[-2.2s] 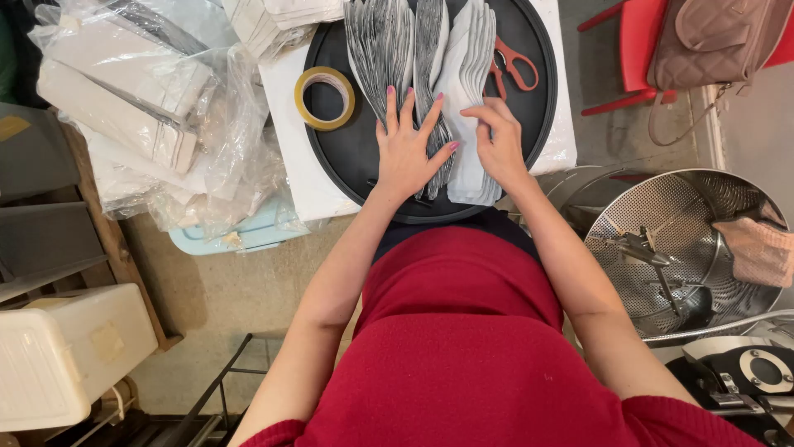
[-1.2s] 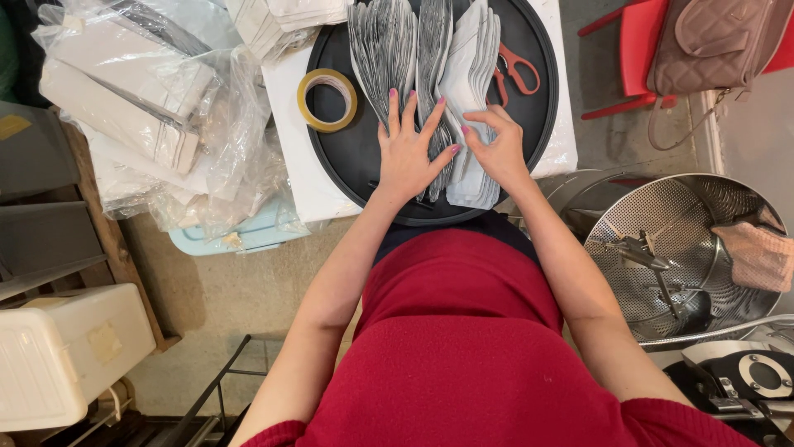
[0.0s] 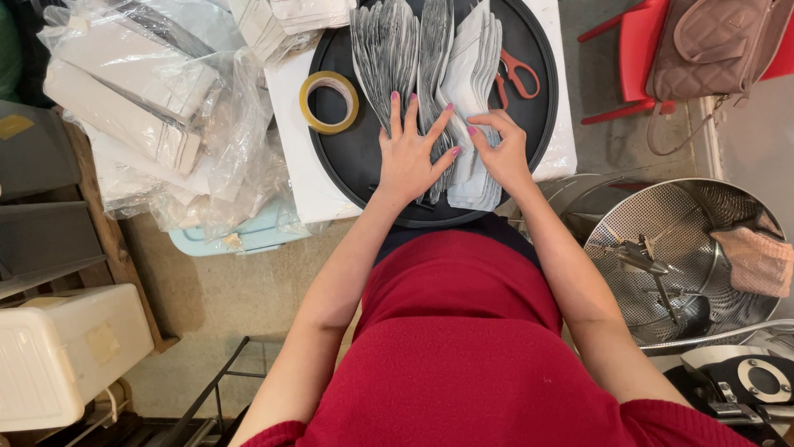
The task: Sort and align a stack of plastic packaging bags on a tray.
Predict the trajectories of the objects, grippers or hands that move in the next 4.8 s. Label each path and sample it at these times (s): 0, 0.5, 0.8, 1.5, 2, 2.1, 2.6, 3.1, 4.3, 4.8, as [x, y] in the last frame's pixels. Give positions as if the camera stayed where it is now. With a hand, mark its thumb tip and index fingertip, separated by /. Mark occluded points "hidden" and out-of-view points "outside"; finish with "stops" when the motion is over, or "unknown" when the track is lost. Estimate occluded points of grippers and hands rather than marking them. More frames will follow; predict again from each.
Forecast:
left hand: [460, 148]/[453, 107] [461, 148]/[447, 116] [460, 148]/[453, 107] [460, 147]/[453, 108] [459, 147]/[452, 109] [459, 148]/[451, 109] [460, 150]/[445, 105] [460, 151]/[445, 105] [459, 150]/[437, 101] [450, 154]/[425, 102]
right hand: [472, 128]/[467, 119] [480, 125]/[476, 126] [478, 134]/[474, 132] [476, 139]/[477, 137] [472, 134]/[477, 136] [483, 134]/[482, 129] [456, 133]/[459, 125] [452, 129]/[451, 124] [481, 122]/[484, 107] [428, 132]/[430, 104]

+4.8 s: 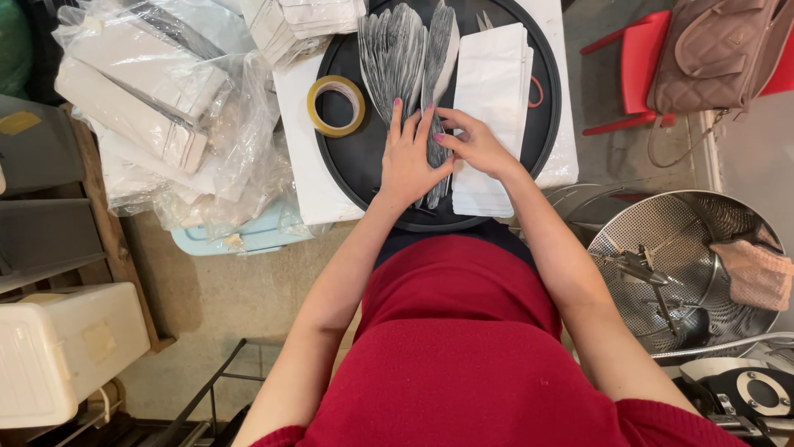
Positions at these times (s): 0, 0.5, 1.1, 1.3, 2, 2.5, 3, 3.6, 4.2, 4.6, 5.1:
left hand: [455, 159]/[432, 107] [457, 159]/[434, 109] [458, 157]/[443, 114] [455, 157]/[444, 118] stops
right hand: [434, 136]/[436, 109] [439, 135]/[441, 121] [454, 130]/[447, 124] [482, 127]/[477, 103] [445, 143]/[454, 119] [447, 147]/[446, 131] [450, 146]/[447, 130] [473, 143]/[460, 118] [440, 147]/[454, 114] [446, 146]/[458, 116] [456, 145]/[460, 117]

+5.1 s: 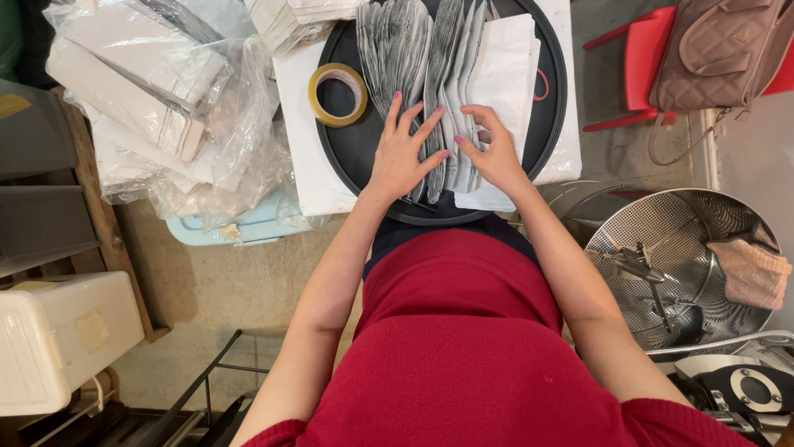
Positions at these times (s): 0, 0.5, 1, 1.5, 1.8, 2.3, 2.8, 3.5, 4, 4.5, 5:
right hand: [460, 136]/[465, 107] [446, 141]/[449, 127] [450, 139]/[455, 127] [448, 140]/[452, 127] [448, 140]/[453, 126] [447, 139]/[451, 126] [449, 139]/[453, 126] [475, 134]/[455, 127] [443, 142]/[452, 126] [455, 138]/[452, 125] [443, 141]/[446, 126]

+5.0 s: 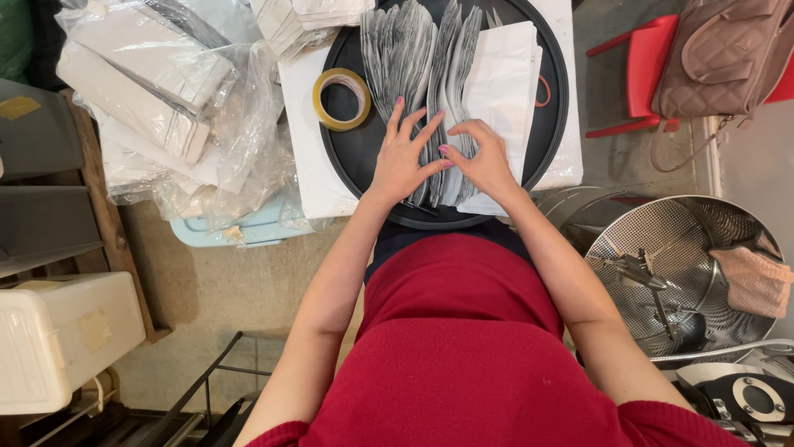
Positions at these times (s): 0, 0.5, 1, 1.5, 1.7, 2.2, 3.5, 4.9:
stack of white packaging bags: [485, 103] [485, 103] [484, 104] [484, 104] [484, 103] [480, 107] [488, 105] [504, 92]
left hand: [452, 161]/[443, 114] [453, 162]/[442, 114] [453, 163]/[440, 114] [453, 163]/[440, 113] [452, 163]/[439, 112] [448, 160]/[437, 114] [435, 157]/[436, 114] [438, 153]/[438, 112]
right hand: [445, 146]/[448, 131] [460, 143]/[451, 125] [441, 145]/[446, 132] [439, 143]/[448, 127] [441, 144]/[450, 127] [468, 146]/[496, 98] [481, 116]/[497, 114] [490, 104]/[506, 101]

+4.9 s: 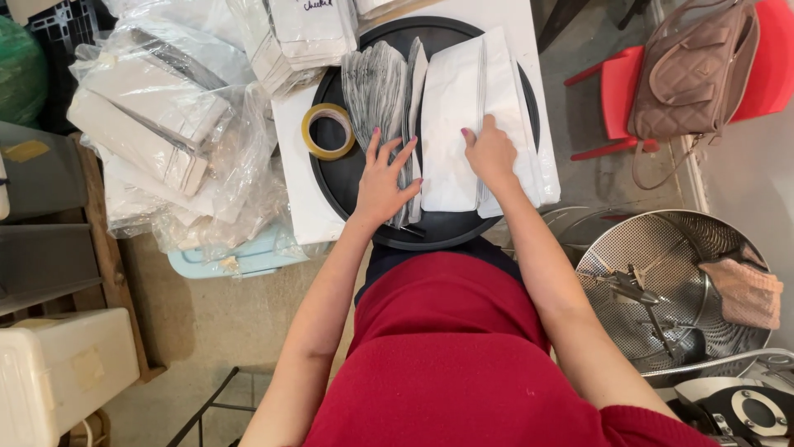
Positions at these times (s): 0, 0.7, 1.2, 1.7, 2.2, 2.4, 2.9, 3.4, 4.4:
fanned stack of silver-edged packaging bags: [385, 112] [377, 117] [371, 118] [364, 118] stops
stack of white packaging bags: [479, 120] [463, 141] stops
left hand: [419, 177]/[417, 140] [418, 178]/[375, 131] [399, 173]/[336, 128] [381, 169]/[343, 134] [381, 172]/[346, 126] stops
right hand: [466, 131]/[482, 128] [398, 142]/[415, 128] [378, 138]/[392, 119] [380, 152]/[393, 142] [380, 153]/[392, 152] [387, 151]/[392, 153] [384, 188]/[393, 165] [385, 192]/[397, 165] [383, 201]/[404, 171]

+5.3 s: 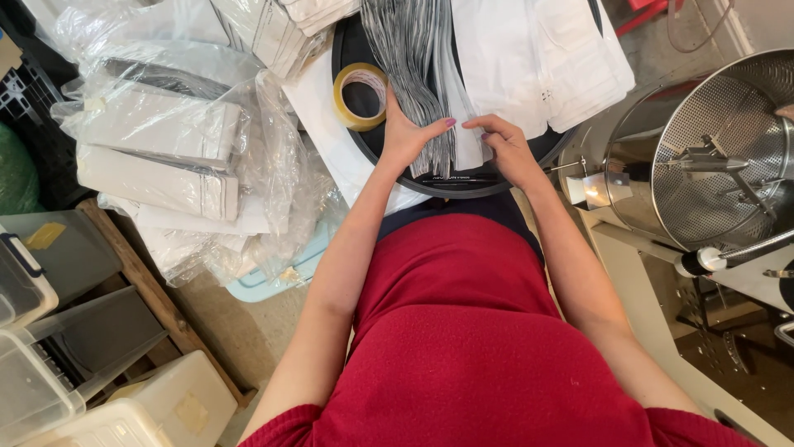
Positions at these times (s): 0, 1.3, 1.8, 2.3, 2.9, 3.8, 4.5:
right hand: [489, 140]/[464, 130] [493, 150]/[468, 126] [453, 144]/[474, 128] [465, 141]/[468, 128] [456, 138]/[461, 129] [443, 152]/[452, 127] [457, 146]/[458, 125]

